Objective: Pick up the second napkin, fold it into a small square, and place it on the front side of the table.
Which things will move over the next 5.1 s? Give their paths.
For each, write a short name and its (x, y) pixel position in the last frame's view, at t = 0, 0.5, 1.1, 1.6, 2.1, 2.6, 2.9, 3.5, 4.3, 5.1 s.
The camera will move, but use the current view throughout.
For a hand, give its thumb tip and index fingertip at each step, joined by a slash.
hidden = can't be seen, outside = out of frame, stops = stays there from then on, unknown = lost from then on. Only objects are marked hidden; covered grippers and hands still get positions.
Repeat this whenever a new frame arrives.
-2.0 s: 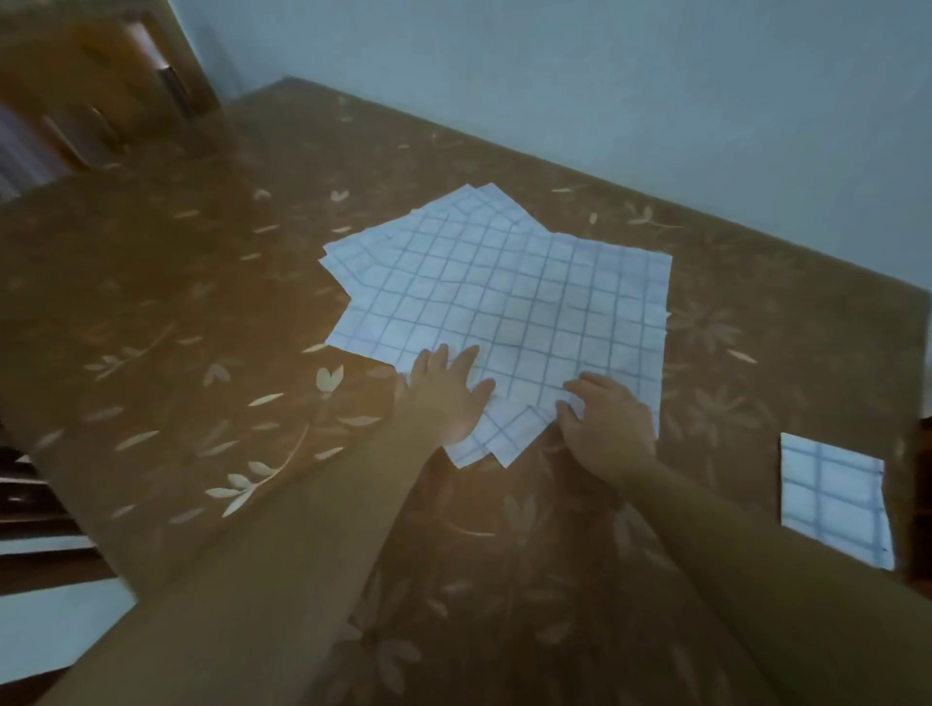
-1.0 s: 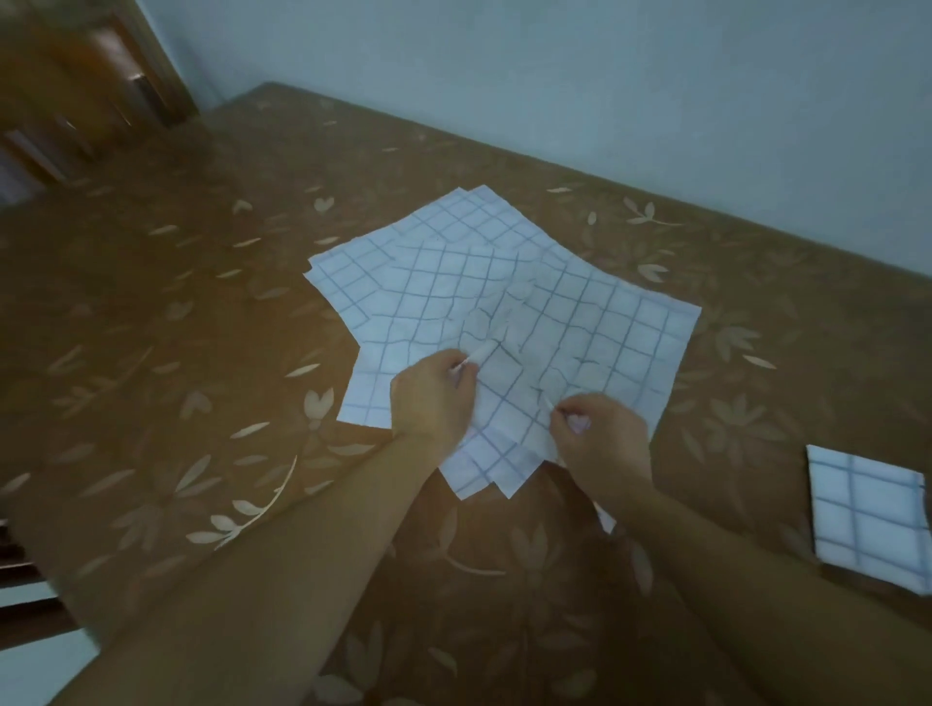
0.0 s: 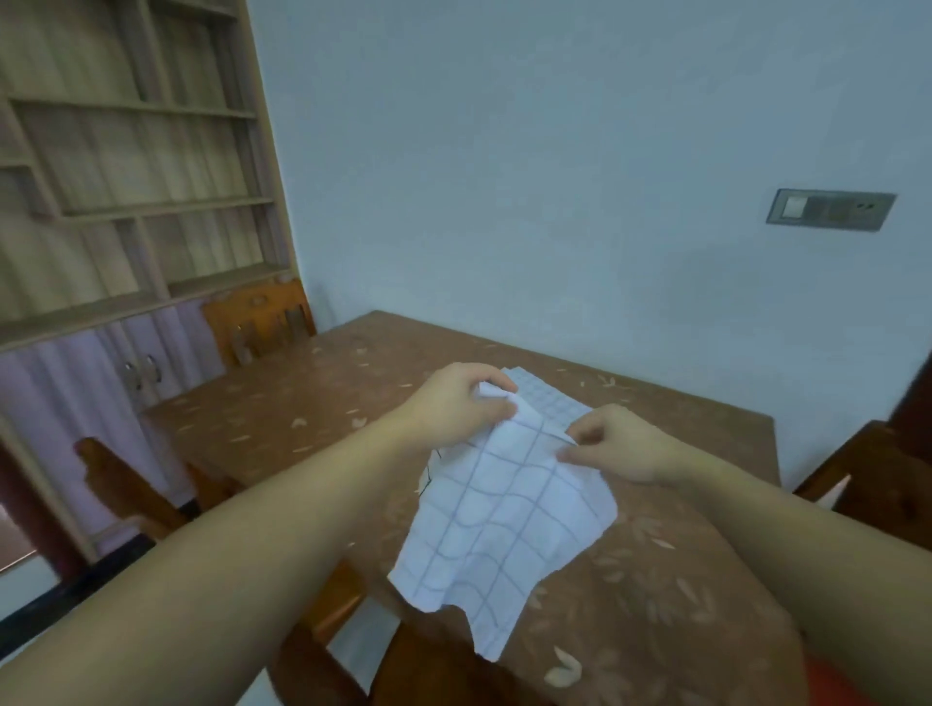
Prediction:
white checked napkin: (498, 512) (598, 576) (575, 588) (430, 529) (487, 478) (530, 455) (549, 470) (567, 471) (558, 496) (572, 481)
left hand: (512, 404)/(515, 392) (600, 421)/(594, 422) (567, 395)/(548, 405) (502, 366)/(430, 381) (486, 374)/(448, 360) (456, 326)/(454, 320) (485, 343)/(491, 348) (502, 356)/(515, 369) (479, 407)/(484, 384) (483, 425)/(492, 353)
right hand: (558, 452)/(591, 461) (661, 452)/(655, 446) (587, 376)/(592, 417) (494, 381)/(509, 407) (535, 316)/(549, 339) (715, 261)/(708, 352) (720, 295)/(698, 356) (775, 296)/(737, 360) (680, 432)/(689, 416) (718, 405)/(725, 368)

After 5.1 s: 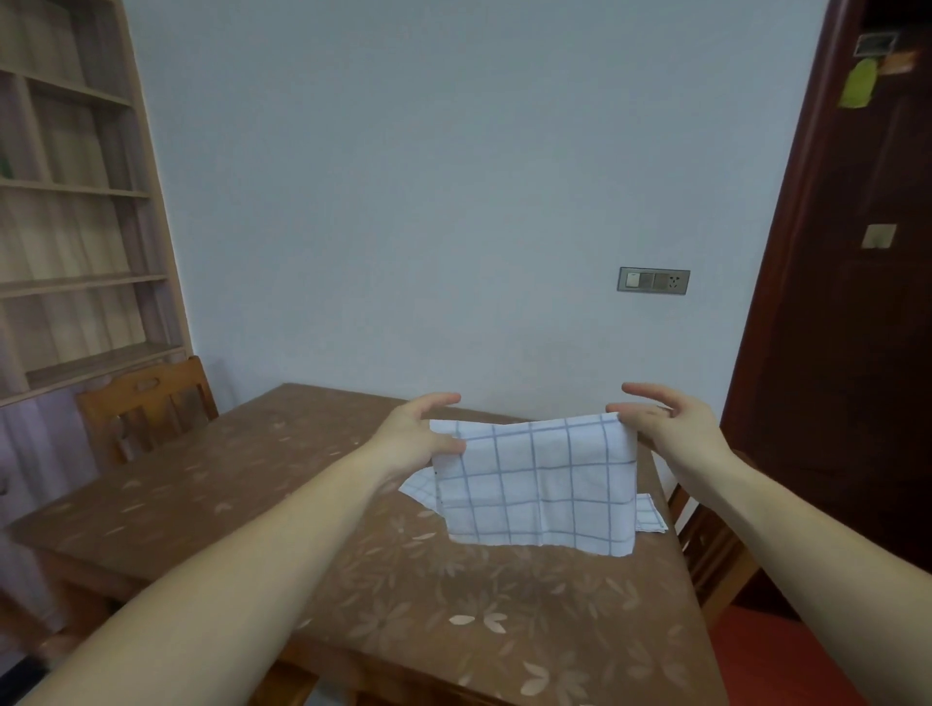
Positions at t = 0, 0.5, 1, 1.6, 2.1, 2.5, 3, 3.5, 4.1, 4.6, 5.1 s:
white checked napkin: (536, 483) (534, 469) (510, 465) (501, 487) (515, 493) (511, 480) (554, 425) (561, 460) (566, 459) (560, 452) (586, 463)
left hand: (469, 450)/(465, 397) (461, 427)/(463, 408) (471, 391)/(466, 395) (495, 386)/(498, 389) (507, 362)/(510, 377) (514, 359)/(520, 371) (472, 394)/(521, 423) (518, 419)/(522, 425) (494, 423)/(513, 409) (504, 431)/(520, 421) (513, 367)/(528, 378)
right hand: (619, 413)/(619, 389) (625, 419)/(615, 405) (630, 458)/(629, 463) (620, 511)/(574, 454) (533, 431)/(566, 455) (555, 490)/(552, 490) (592, 402)/(580, 415) (612, 432)/(603, 440) (634, 435)/(629, 435) (633, 453)/(634, 434) (593, 427)/(582, 432)

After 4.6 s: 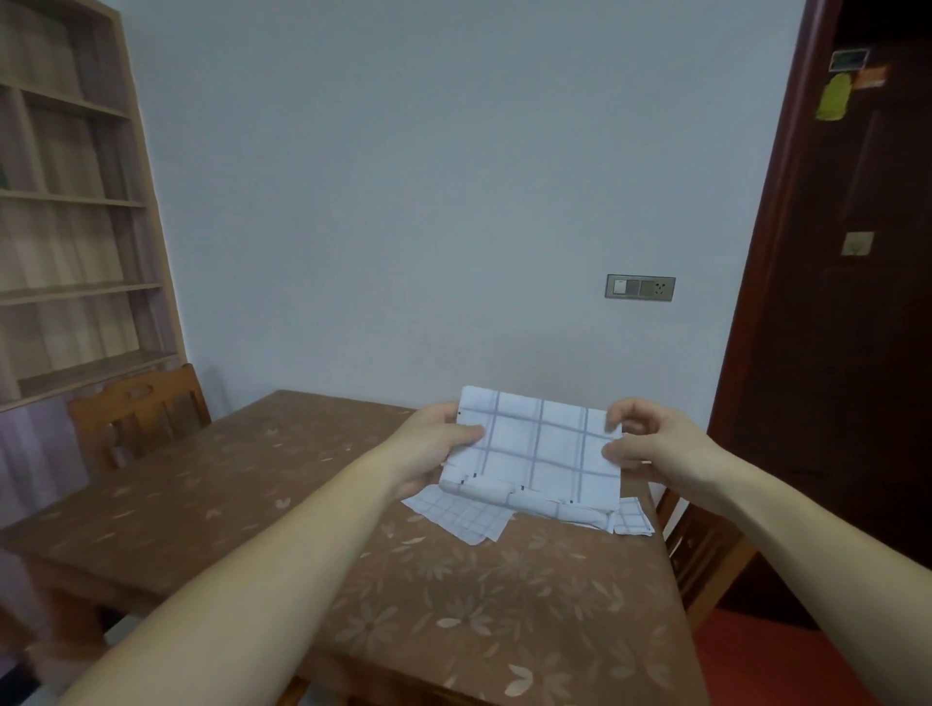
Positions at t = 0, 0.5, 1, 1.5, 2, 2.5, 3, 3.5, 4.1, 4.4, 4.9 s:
white checked napkin: (534, 453) (558, 462) (553, 434) (555, 440) (553, 438) (562, 426) (565, 409) (561, 409) (558, 437) stops
left hand: (481, 432)/(496, 423) (486, 370)/(502, 381) (519, 410)/(528, 423) (508, 387)/(530, 412) (529, 406)/(538, 414) (537, 425)/(542, 418) (540, 456)/(551, 437) (521, 418)/(538, 410) (530, 426)/(535, 433) (529, 447)/(538, 433) (529, 442)/(533, 438)
right hand: (603, 453)/(604, 434) (563, 428)/(554, 432) (573, 410)/(564, 415) (568, 417)/(562, 420) (575, 410)/(564, 427) (587, 421)/(576, 429) (586, 424)/(579, 440) (597, 429)/(583, 436) (620, 424)/(591, 435) (623, 433)/(612, 441) (585, 437)/(572, 437)

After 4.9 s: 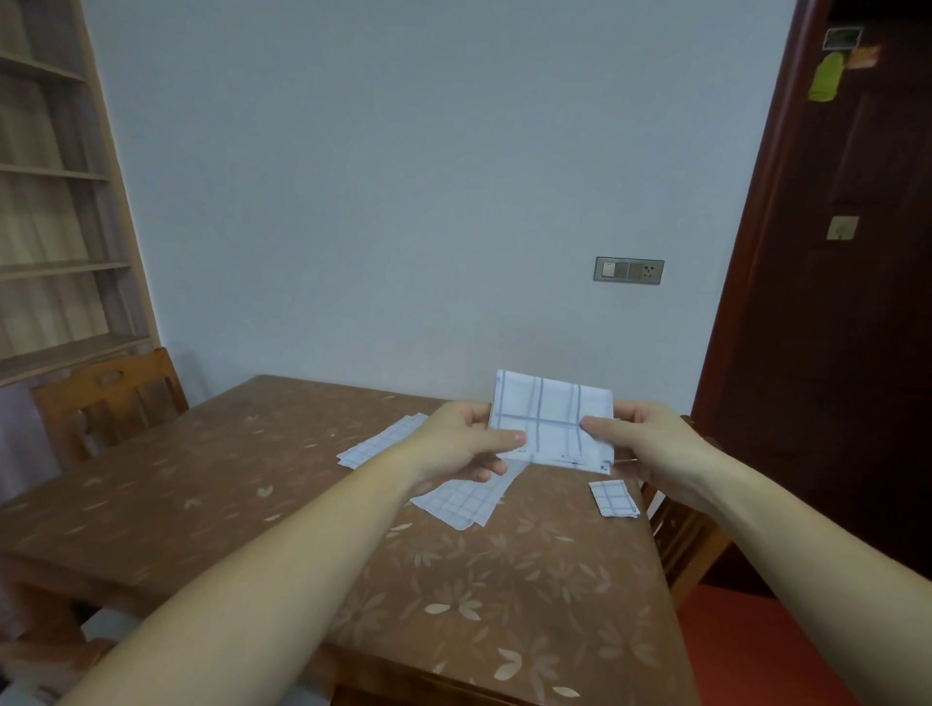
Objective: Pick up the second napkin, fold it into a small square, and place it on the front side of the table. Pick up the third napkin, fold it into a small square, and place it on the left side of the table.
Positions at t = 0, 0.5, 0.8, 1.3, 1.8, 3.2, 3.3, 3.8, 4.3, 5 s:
white checked napkin: (552, 422) (498, 448) (463, 473) (454, 529) (459, 583) (452, 622) stops
white checked napkin: (462, 495) (462, 495) (462, 495) (462, 495) (462, 495) (462, 495) (462, 495) (462, 495) (462, 495) (423, 456)
left hand: (523, 431)/(527, 426) (463, 401)/(452, 438) (443, 452)/(444, 457) (422, 525)/(424, 521) (436, 579)/(432, 578) (324, 507)/(328, 505) (313, 491)/(319, 485) (359, 461)/(367, 449) (412, 480)/(409, 468) (408, 473)/(408, 476)
right hand: (581, 425)/(567, 425) (519, 427)/(512, 453) (482, 447)/(475, 463) (461, 530)/(457, 530) (485, 579)/(480, 575) (411, 520)/(425, 521) (392, 514)/(409, 512) (418, 495)/(436, 490) (435, 497)/(458, 489) (437, 492)/(438, 492)

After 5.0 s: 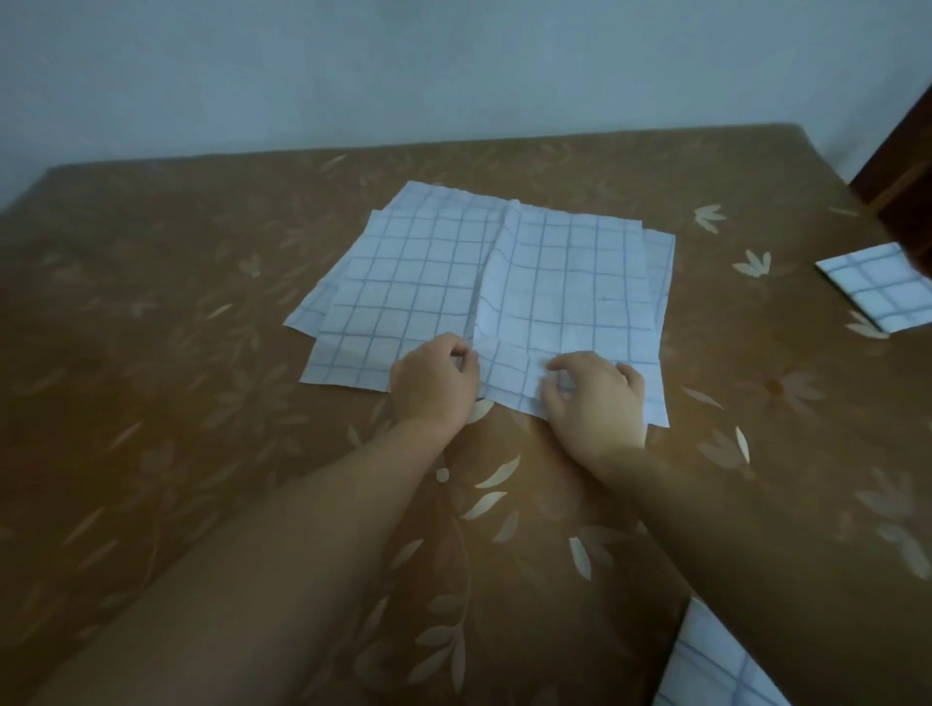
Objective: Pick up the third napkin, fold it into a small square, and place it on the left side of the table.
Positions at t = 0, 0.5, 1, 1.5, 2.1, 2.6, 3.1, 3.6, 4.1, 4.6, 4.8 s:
white checked napkin: (492, 298) (435, 438) outside hidden hidden hidden hidden hidden hidden hidden hidden
left hand: (471, 346)/(469, 350) (317, 344)/(338, 342) unknown
right hand: (551, 375)/(545, 368) (444, 358)/(445, 303) unknown

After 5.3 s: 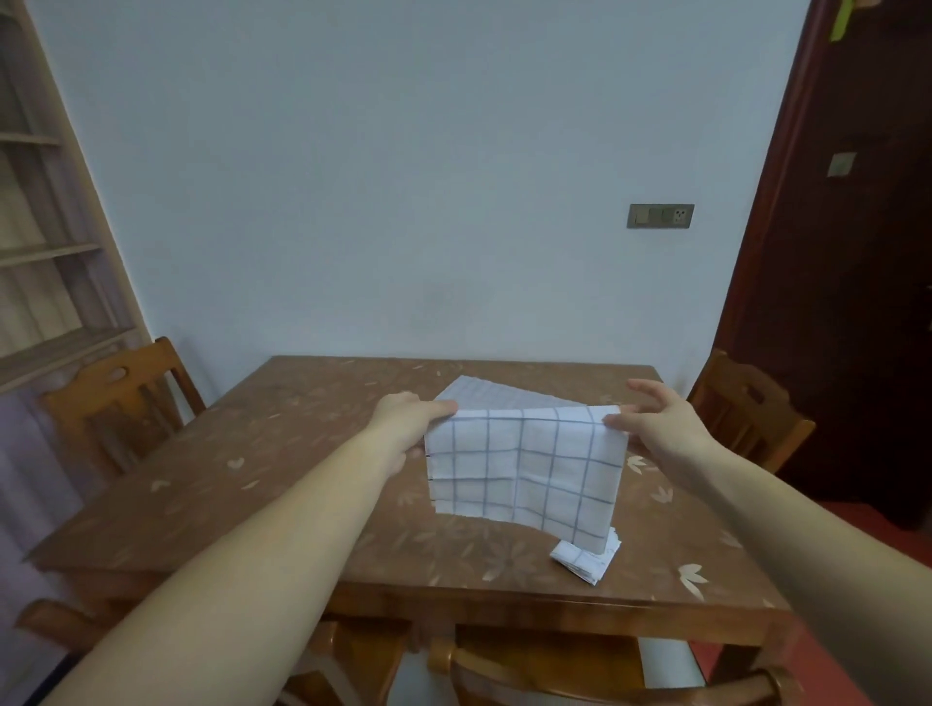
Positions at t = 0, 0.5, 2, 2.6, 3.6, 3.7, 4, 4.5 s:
white checked napkin: (524, 470) (526, 460) (525, 459) (507, 473) (517, 417) (518, 405) stops
left hand: (459, 405)/(436, 405) (448, 399)/(419, 344) (490, 428)/(482, 410) (516, 356)/(500, 392) (476, 375)/(479, 380) (475, 365)/(478, 372) (475, 370)/(477, 372) (465, 401)/(467, 389)
right hand: (602, 422)/(619, 387) (618, 402)/(621, 372) (553, 364)/(547, 372) (533, 343)/(561, 381) (587, 333)/(553, 352) (581, 354)/(543, 372) (550, 396)/(545, 385) (556, 422)/(546, 406)

